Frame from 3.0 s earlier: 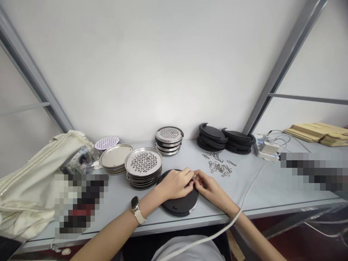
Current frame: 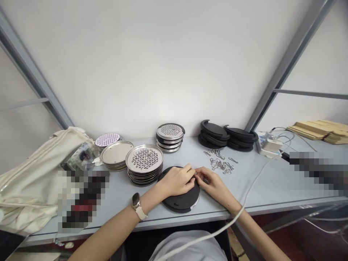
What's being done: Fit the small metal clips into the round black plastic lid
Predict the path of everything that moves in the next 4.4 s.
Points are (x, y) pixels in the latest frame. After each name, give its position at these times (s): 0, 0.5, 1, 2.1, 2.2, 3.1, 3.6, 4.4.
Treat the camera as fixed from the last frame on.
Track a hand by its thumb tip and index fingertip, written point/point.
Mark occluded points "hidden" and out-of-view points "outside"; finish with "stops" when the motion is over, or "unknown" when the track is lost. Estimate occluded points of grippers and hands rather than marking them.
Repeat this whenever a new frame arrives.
right hand: (196, 176)/(193, 176) (197, 178)/(196, 178) (197, 178)/(195, 177) (197, 178)/(194, 177) (196, 178)/(193, 177) (196, 179)/(194, 176) (196, 177)/(196, 179) (197, 179)/(197, 182)

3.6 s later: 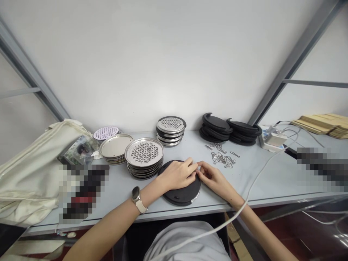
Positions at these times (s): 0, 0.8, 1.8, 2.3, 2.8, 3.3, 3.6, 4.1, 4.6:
right hand: (197, 170)/(196, 172) (198, 173)/(198, 175) (197, 172)/(198, 175) (197, 173)/(197, 174) (197, 171)/(198, 175) (199, 169)/(196, 163) (200, 167)/(199, 167) (198, 167)/(195, 167) (198, 169)/(192, 164)

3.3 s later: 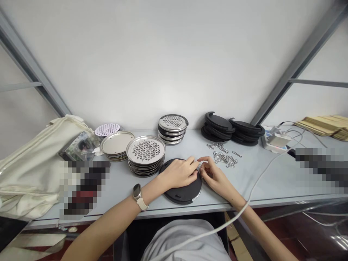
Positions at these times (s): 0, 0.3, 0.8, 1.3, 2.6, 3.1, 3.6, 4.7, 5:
right hand: (200, 168)/(198, 162) (201, 165)/(201, 165) (200, 166)/(197, 166) (199, 168)/(193, 163) (198, 171)/(195, 168) (198, 171)/(195, 169) (198, 171)/(195, 169) (199, 167)/(202, 163) (200, 167)/(205, 163)

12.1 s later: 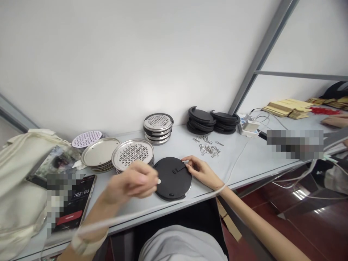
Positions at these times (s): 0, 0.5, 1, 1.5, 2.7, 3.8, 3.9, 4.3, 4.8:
left hand: (161, 175)/(151, 188) (186, 170)/(181, 166) stops

